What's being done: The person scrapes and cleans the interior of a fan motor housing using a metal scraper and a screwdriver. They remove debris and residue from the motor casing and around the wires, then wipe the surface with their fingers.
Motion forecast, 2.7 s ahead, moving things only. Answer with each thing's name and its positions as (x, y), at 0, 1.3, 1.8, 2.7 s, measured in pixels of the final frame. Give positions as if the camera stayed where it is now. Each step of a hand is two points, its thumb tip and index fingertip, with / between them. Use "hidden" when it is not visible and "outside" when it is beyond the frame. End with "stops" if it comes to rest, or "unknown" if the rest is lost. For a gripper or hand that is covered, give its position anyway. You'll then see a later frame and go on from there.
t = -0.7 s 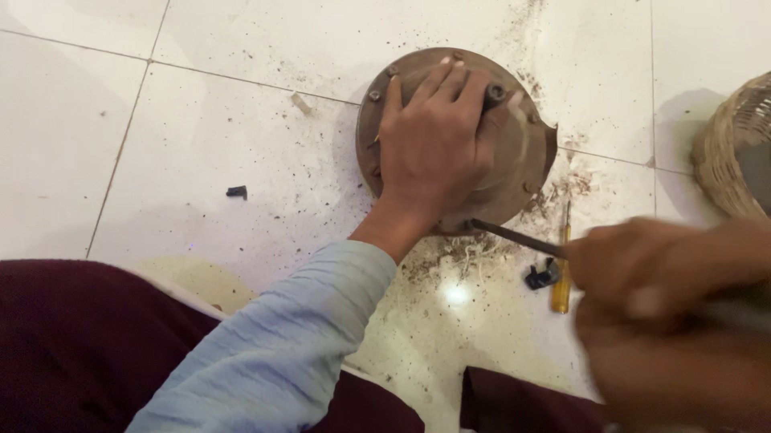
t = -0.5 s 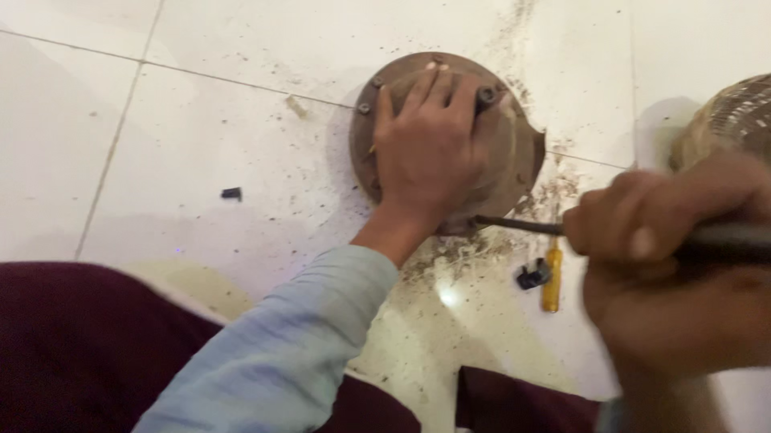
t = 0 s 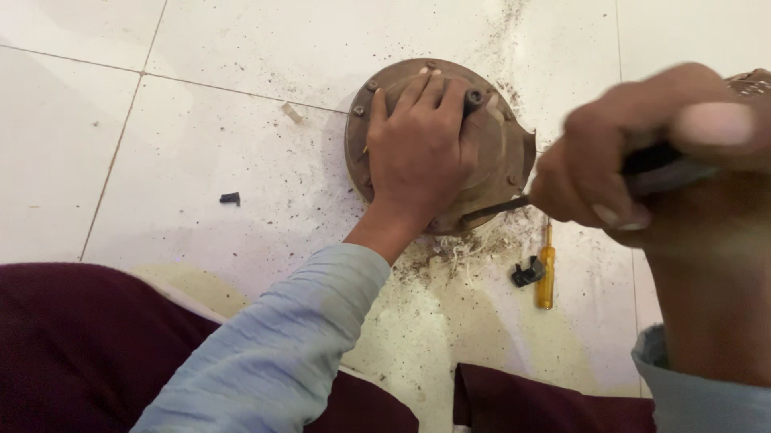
long dark-handled metal screwdriver: (596, 180) (604, 175) (573, 235) (595, 214)
right hand: (704, 102)/(637, 216) outside/(621, 191) (731, 224)/(590, 233) (722, 133)/(613, 230)

